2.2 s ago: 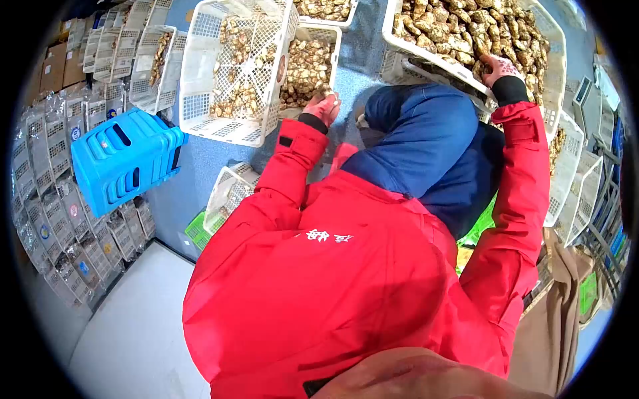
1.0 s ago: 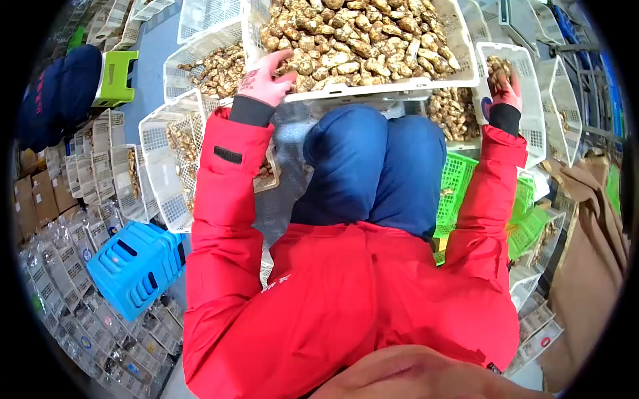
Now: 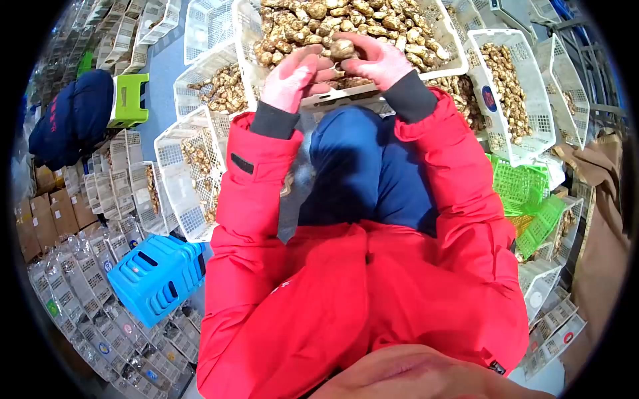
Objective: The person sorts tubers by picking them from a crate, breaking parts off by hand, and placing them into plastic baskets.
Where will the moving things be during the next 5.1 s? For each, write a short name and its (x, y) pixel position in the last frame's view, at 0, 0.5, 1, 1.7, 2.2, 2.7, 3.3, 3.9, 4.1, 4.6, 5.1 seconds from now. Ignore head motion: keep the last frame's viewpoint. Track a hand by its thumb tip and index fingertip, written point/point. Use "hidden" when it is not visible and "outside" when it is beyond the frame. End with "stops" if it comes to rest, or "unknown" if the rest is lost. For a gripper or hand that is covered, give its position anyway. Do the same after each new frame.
round-headed brown tuber: (341, 48) (396, 53) (479, 51) hidden hidden hidden hidden hidden hidden hidden hidden
slender pale tuber: (398, 46) (398, 46) (398, 46) (373, 51) (406, 43) hidden hidden hidden hidden hidden hidden
long mottled tuber: hidden hidden hidden hidden hidden hidden (369, 36) (327, 66) (331, 79) (329, 56) (305, 69)
left hand: (309, 57)/(318, 50) (309, 60)/(323, 58) (280, 61)/(290, 56) (296, 61)/(313, 57) (309, 62)/(323, 57) (294, 59)/(309, 55) (326, 63)/(338, 60) (316, 63)/(320, 47) (319, 62)/(330, 52) (306, 73)/(315, 72) (295, 68)/(313, 54)
right hand: (346, 63)/(337, 39) (408, 49)/(383, 32) (481, 37)/(485, 33) (380, 43)/(371, 33) (418, 55)/(407, 28) (351, 54)/(350, 41) (373, 39)/(361, 16) (359, 53)/(348, 34) (339, 58)/(327, 47) (348, 53)/(339, 34) (323, 80)/(315, 51)

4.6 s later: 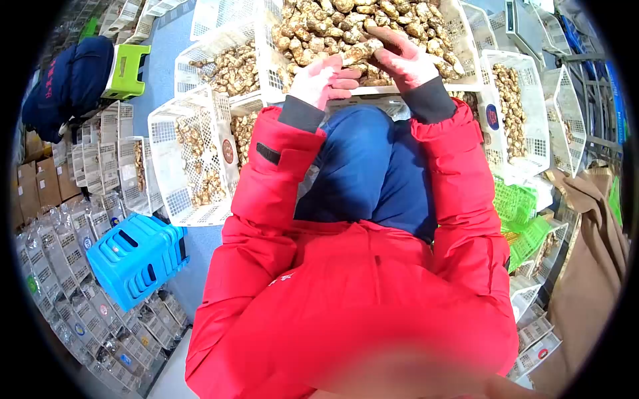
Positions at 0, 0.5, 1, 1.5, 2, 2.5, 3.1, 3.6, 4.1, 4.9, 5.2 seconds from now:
long mottled tuber: (359, 52) (333, 60) (333, 65) (228, 65) hidden hidden hidden hidden hidden hidden hidden
thick cream and brown tuber: hidden hidden hidden hidden hidden hidden (347, 66) (305, 50) hidden hidden hidden
large curved tuber: hidden hidden hidden hidden hidden hidden hidden hidden (423, 39) (431, 31) (401, 31)
left hand: (333, 64)/(341, 65) (322, 57)/(340, 47) (306, 52)/(322, 36) (210, 63)/(227, 50) (274, 52)/(288, 45) (351, 58)/(361, 53) (305, 59)/(318, 53) (316, 68)/(322, 61) (218, 54)/(240, 46) (245, 28)/(226, 25) (361, 41)/(365, 34)
right hand: (382, 53)/(373, 31) (352, 74)/(350, 44) (363, 67)/(361, 40) (440, 47)/(438, 39) (416, 27)/(423, 11) (432, 34)/(429, 17) (361, 73)/(355, 56) (381, 41)/(370, 33) (416, 46)/(420, 36) (439, 41)/(428, 25) (421, 27)/outside

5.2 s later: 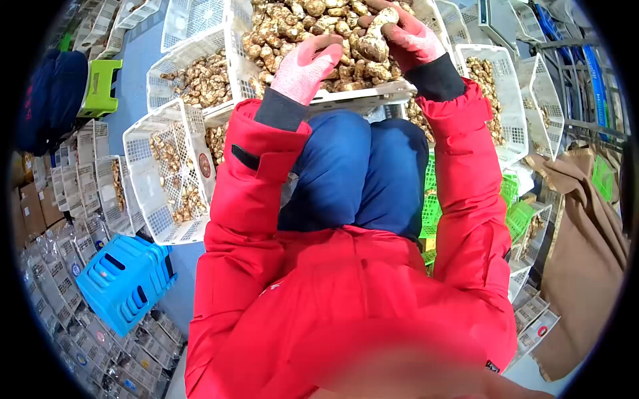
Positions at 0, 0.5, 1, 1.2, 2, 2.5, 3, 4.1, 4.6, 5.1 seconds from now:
large curved tuber: (376, 35) (216, 57) hidden hidden hidden hidden hidden hidden hidden hidden
knobbly yellowish tuber: hidden hidden hidden hidden hidden (374, 35) (349, 62) (335, 53) (248, 227) (228, 284)
left hand: (334, 47)/(338, 40) (206, 56)/(227, 48) (276, 48)/(292, 42) (312, 53)/(321, 46) (442, 86)/(427, 71) (346, 56)/(347, 43) (342, 55)/(339, 54) (341, 67)/(329, 47) (177, 182)/(169, 162) (223, 287)/(221, 288)
right hand: (397, 30)/(378, 2) (380, 15)/(377, 5) (384, 28)/(386, 13) (380, 31)/(378, 14) (433, 28)/(428, 16) (390, 45)/(384, 33) (388, 32)/(376, 25) (349, 43)/(338, 27) (333, 66)/(326, 58) (334, 56)/(331, 50)

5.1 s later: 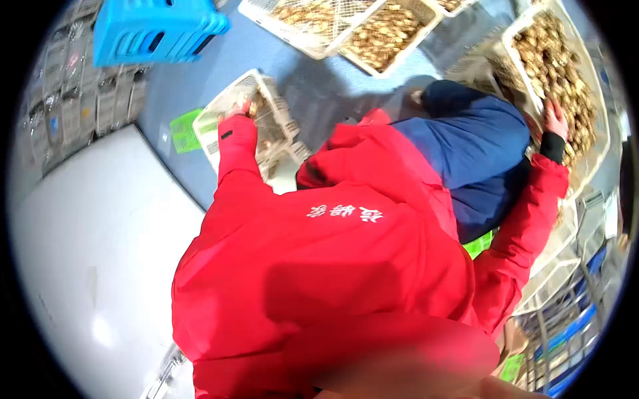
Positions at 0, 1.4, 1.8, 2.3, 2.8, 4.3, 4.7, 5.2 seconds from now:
stout mottled tuber: hidden (587, 137) (564, 100) (560, 97) (558, 101) (573, 103) (562, 92) (563, 86)
left hand: (248, 104)/(243, 102) (519, 85)/(522, 86) (565, 100)/(559, 100) (554, 103)/(549, 96) (561, 95)/(555, 103) (559, 87)/(560, 104) (547, 91)/(549, 78) (547, 76)/(550, 61)
right hand: (548, 101)/(547, 94) (593, 152)/(595, 141) (591, 136)/(591, 121) (569, 112)/(570, 96) (583, 126)/(577, 108) (588, 119)/(582, 97) (575, 110)/(576, 92) (574, 105)/(576, 90)

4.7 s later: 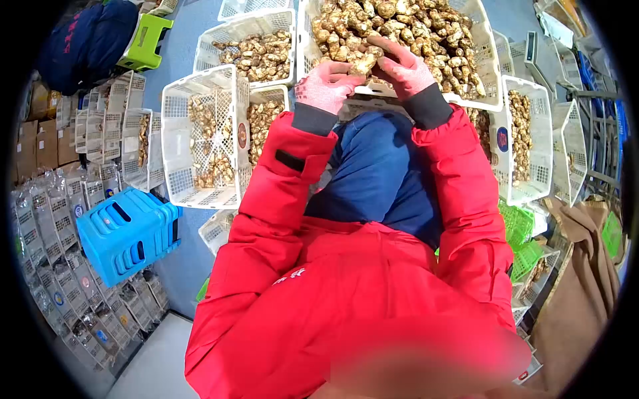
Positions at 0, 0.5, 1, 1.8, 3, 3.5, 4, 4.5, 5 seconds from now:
stout mottled tuber: (363, 63) (359, 58) (398, 59) (410, 44) hidden hidden hidden hidden hidden
pale-stemmed tuber: hidden hidden hidden hidden hidden (490, 75) (508, 93) hidden hidden
small brown tuber: hidden hidden hidden hidden hidden hidden hidden (420, 69) (469, 73)
left hand: (353, 83)/(349, 66) (337, 75)/(333, 55) (372, 63)/(370, 60) (380, 60)/(382, 60) (392, 60)/(396, 62) (396, 61)/(401, 62) (391, 61)/(395, 63) (376, 55)/(382, 56) (389, 62)/(396, 64)
right hand: (384, 62)/(372, 43) (380, 59)/(373, 39) (415, 59)/(409, 44) (411, 56)/(408, 27) (468, 79)/(472, 76) (503, 81)/(493, 57) (511, 97)/(510, 76) (421, 60)/(434, 54) (476, 73)/(466, 57)

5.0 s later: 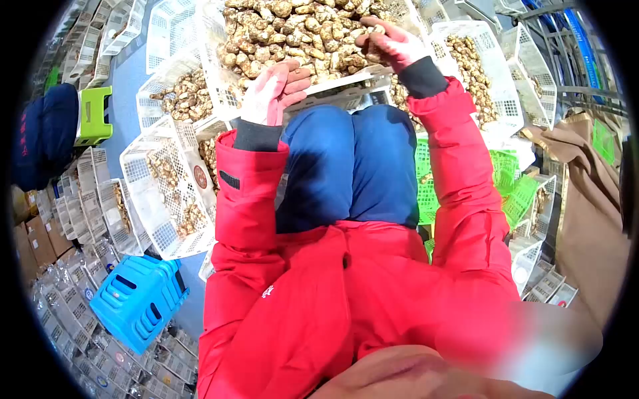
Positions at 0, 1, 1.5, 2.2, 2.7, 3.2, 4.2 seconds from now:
short white and brown tuber: hidden hidden (365, 34) (328, 48) (323, 46) (312, 54) hidden
left hand: (278, 67)/(292, 63) (261, 71)/(275, 64) (271, 69)/(285, 65) (327, 61)/(331, 56) (318, 64)/(313, 57) (326, 63)/(302, 44) (281, 58)/(310, 60)
right hand: (380, 35)/(368, 22) (359, 37)/(348, 23) (359, 40)/(360, 26) (352, 39)/(339, 19) (320, 56)/(314, 28) (322, 38)/(311, 31) (291, 49)/(284, 28)

